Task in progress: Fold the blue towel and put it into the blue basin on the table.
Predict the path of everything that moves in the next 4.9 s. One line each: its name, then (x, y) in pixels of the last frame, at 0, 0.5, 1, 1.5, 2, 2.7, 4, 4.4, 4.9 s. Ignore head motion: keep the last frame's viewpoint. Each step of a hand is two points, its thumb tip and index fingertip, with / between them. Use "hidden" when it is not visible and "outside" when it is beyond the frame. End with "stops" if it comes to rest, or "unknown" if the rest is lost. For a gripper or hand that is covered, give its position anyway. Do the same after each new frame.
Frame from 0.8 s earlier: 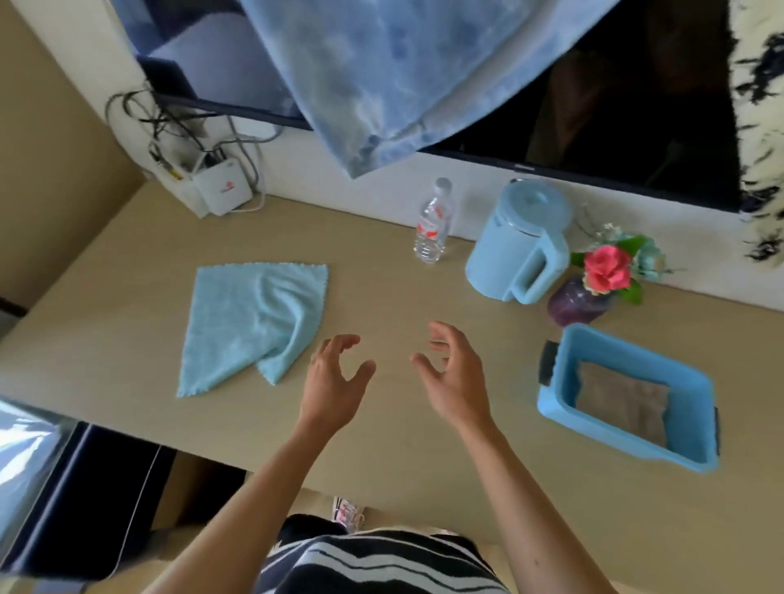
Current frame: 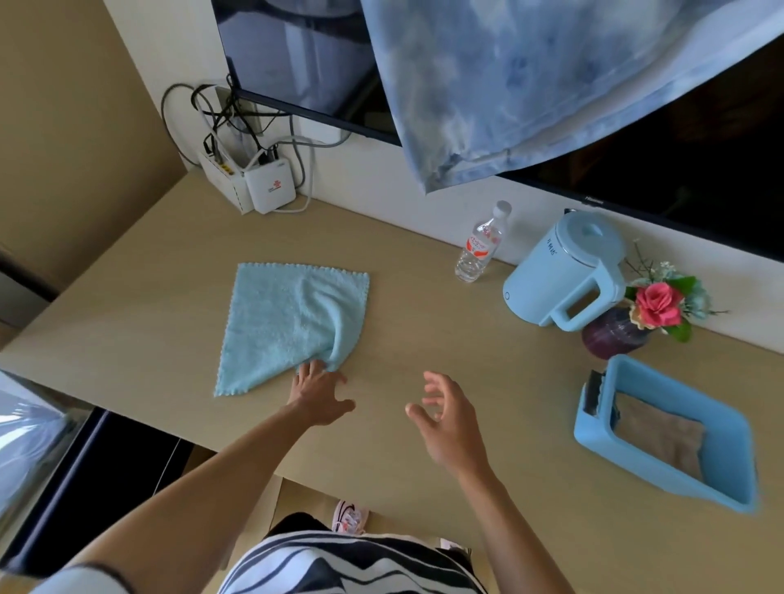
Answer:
light blue towel: (292, 321) (333, 364) (436, 369) (436, 338) (445, 329) (482, 301) (420, 388) (425, 389) (427, 387)
left hand: (356, 402)/(345, 375) (376, 352)/(375, 335) (463, 289)/(435, 303) (472, 308)/(474, 304) (472, 268)/(436, 287) (394, 253)/(398, 249) (363, 343)/(362, 344) (390, 369)/(395, 358) (409, 412)/(415, 365)
right hand: (409, 404)/(423, 373) (417, 395)/(438, 356) (460, 379)/(466, 338) (464, 332)/(481, 289) (498, 352)/(487, 344) (567, 314)/(563, 308) (483, 385)/(480, 388) (476, 391)/(485, 382) (436, 435)/(447, 402)

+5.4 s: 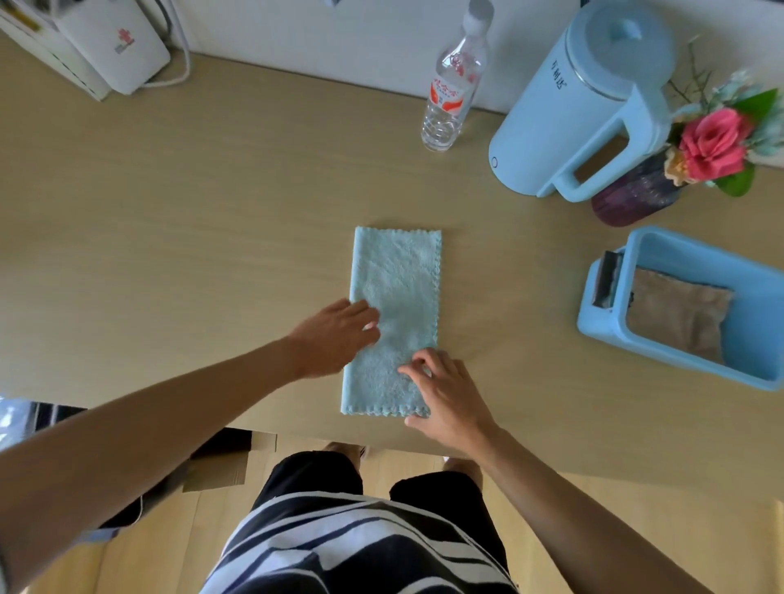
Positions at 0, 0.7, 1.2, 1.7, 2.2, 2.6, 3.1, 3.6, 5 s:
light blue towel: (394, 321) (392, 334) (390, 327) (394, 325) (393, 325) (393, 332) (451, 307) (707, 294) (688, 317)
left hand: (346, 349)/(366, 340) (372, 360)/(350, 375) (366, 321)/(356, 304) (377, 326)/(383, 288) (390, 345)/(393, 292) (389, 330)/(385, 279) (457, 311)/(448, 291) (689, 282)/(666, 216) (671, 344)/(676, 288)
right hand: (408, 421)/(404, 372) (401, 389)/(412, 378) (423, 308)/(437, 323) (425, 302)/(441, 291) (398, 357)/(409, 319) (419, 373)/(435, 331) (463, 335)/(513, 299) (745, 307)/outside (725, 337)/(716, 315)

